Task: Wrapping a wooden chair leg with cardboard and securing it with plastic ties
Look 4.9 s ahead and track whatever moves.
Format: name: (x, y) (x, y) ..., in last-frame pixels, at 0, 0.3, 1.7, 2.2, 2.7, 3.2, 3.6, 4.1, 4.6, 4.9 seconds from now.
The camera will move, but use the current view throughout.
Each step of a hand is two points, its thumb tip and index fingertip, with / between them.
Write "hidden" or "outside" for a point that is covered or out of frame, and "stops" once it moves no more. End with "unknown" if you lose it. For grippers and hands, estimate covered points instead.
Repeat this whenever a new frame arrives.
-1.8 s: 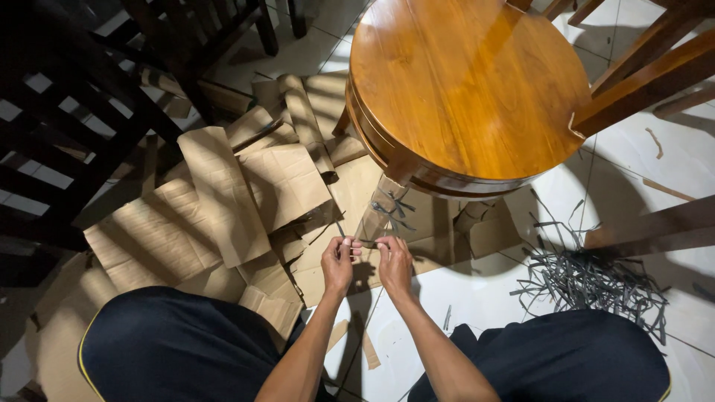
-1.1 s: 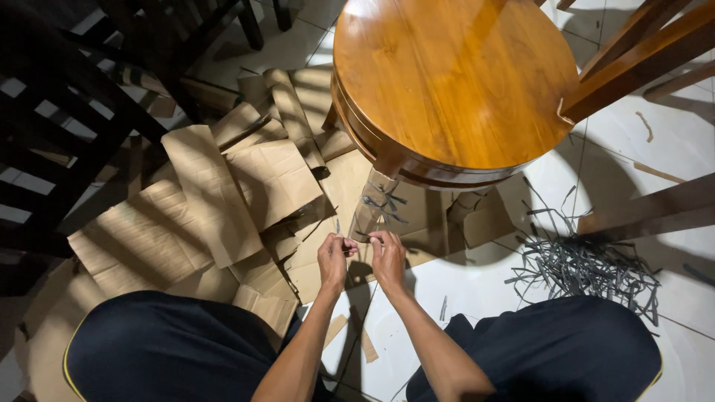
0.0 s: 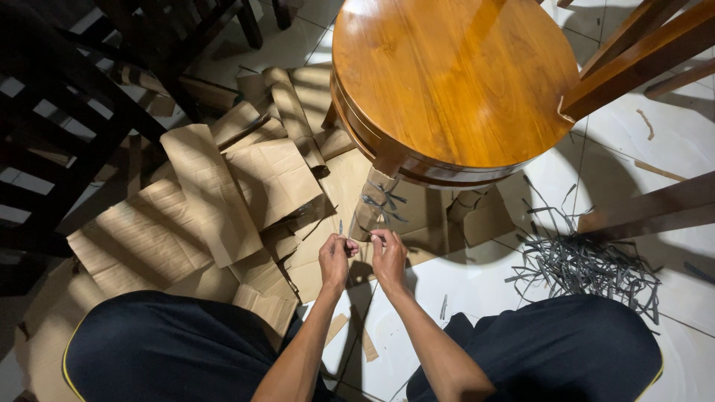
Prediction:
black plastic tie strip: (362, 233) (361, 230) (369, 241) (365, 234) (364, 234) (368, 231) (371, 235) (375, 227) stops
left hand: (342, 236)/(350, 247) (341, 231)/(350, 241) (372, 248)/(384, 254) (363, 241)/(362, 228) (356, 241)/(356, 242) (367, 228)/(359, 230) (370, 233)/(368, 241) (347, 222)/(350, 224) stops
right hand: (374, 238)/(372, 236) (376, 236)/(373, 232) (363, 247)/(359, 228) (367, 237)/(362, 233) (370, 232)/(366, 233) (373, 238)/(371, 235) (373, 237)/(374, 242) (398, 233)/(399, 228) (396, 240)/(391, 240) (390, 230)/(390, 229)

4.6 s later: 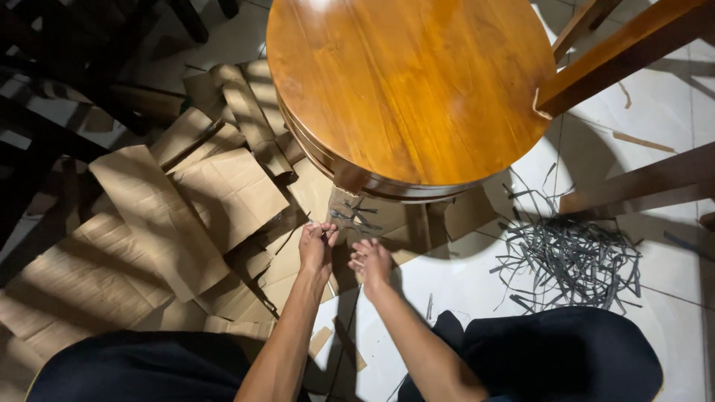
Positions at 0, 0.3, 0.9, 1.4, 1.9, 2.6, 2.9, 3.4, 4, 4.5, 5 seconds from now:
black plastic tie strip: (341, 228) (346, 229) (347, 230) (352, 228) (346, 229) (352, 237) (354, 239) (347, 235) stops
left hand: (316, 223)/(317, 225) (315, 226)/(317, 227) (332, 234)/(336, 240) (355, 236)/(357, 238) (343, 238)/(340, 237) (346, 232)/(347, 228) (346, 235)/(344, 228) (348, 234)/(339, 223) (344, 230)/(343, 226) (340, 231)/(345, 231) (339, 228)/(345, 235)
right hand: (373, 241)/(368, 241) (365, 232)/(365, 230) (355, 231)/(357, 224) (355, 236)/(348, 233) (346, 236)/(346, 231) (346, 240)/(347, 237) (346, 243)/(346, 240) (343, 248)/(345, 245) (353, 240)/(352, 237) (349, 235)/(349, 232) (344, 236)/(347, 231)

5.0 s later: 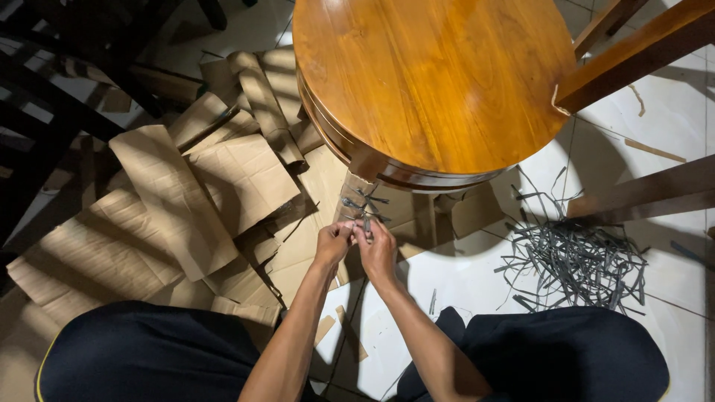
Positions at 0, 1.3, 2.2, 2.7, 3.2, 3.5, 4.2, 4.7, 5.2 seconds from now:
black plastic tie strip: hidden hidden hidden hidden hidden hidden (510, 273) (464, 253) (373, 246)
left hand: (349, 222)/(354, 229) (342, 224)/(344, 219) (318, 221)/(322, 219) (330, 222)/(332, 219) (321, 220)/(328, 219) (346, 246)/(349, 249) (376, 259)/(376, 259) (375, 261)/(375, 257) (369, 249)/(373, 250)
right hand: (353, 230)/(357, 225) (366, 225)/(371, 224) (377, 238)/(375, 235) (368, 223)/(363, 224) (390, 235)/(384, 235) (455, 260)/(460, 259) (484, 275)/(497, 270) (453, 263)/(453, 260) (371, 283)/(372, 266)

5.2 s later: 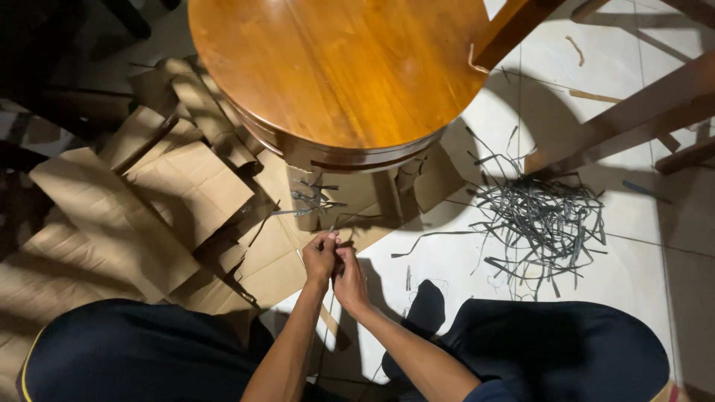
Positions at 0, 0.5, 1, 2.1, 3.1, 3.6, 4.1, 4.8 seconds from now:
black plastic tie strip: (336, 232) (330, 229) (323, 216) (303, 218) (320, 237) (317, 232) (320, 232) (317, 224)
left hand: (334, 236)/(338, 237) (328, 238)/(327, 236) (314, 218)/(302, 192) (294, 218)/(297, 217) (315, 230)/(316, 232) (318, 232)/(319, 230) (318, 231)/(320, 229) (316, 224)/(316, 220)
right hand: (340, 268)/(338, 251) (338, 217)/(334, 215) (339, 217)/(344, 221) (311, 218)/(327, 222) (323, 253)/(317, 254) (323, 237)/(321, 237) (325, 229)/(325, 227) (318, 222)/(322, 219)

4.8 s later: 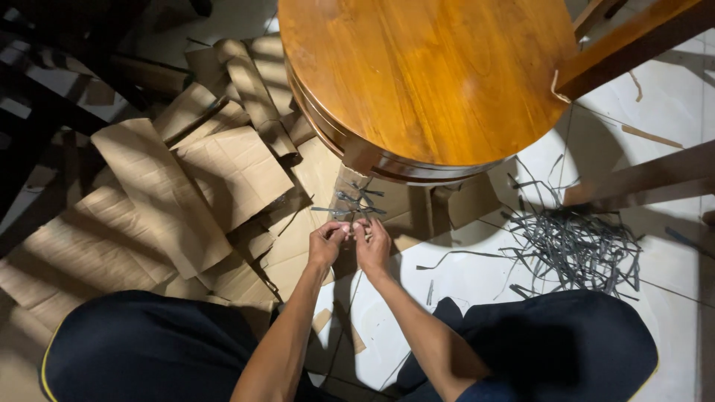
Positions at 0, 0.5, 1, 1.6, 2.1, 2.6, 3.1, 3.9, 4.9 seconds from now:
left hand: (349, 228)/(349, 224) (346, 224)/(347, 232) (345, 229)/(346, 236) (342, 236)/(341, 238) (338, 230)/(335, 233) (340, 231)/(335, 232) (340, 231)/(342, 233) stops
right hand: (353, 227)/(358, 225) (358, 226)/(353, 230) (351, 227)/(346, 227) (365, 229)/(364, 229) (371, 232)/(374, 234) (359, 230)/(362, 237) (360, 228)/(364, 235) (356, 233)/(356, 231) (355, 233)/(350, 227)

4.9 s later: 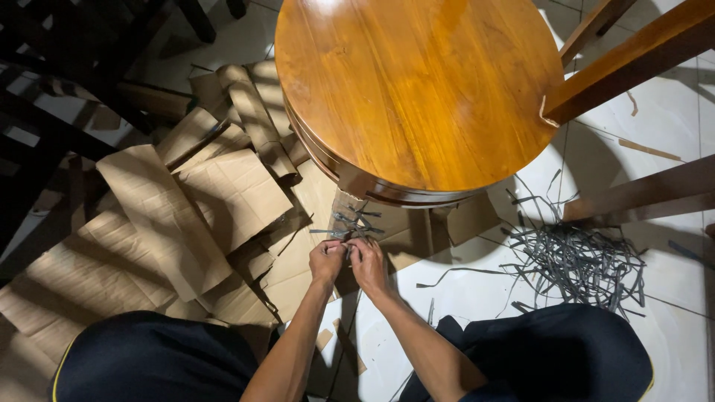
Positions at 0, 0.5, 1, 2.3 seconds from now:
left hand: (345, 246)/(340, 244) (338, 245)/(340, 242) (334, 243)/(337, 240) (322, 241)/(323, 238)
right hand: (353, 249)/(348, 244) (351, 254)/(348, 246) (348, 245)/(354, 245) (395, 246)/(397, 251)

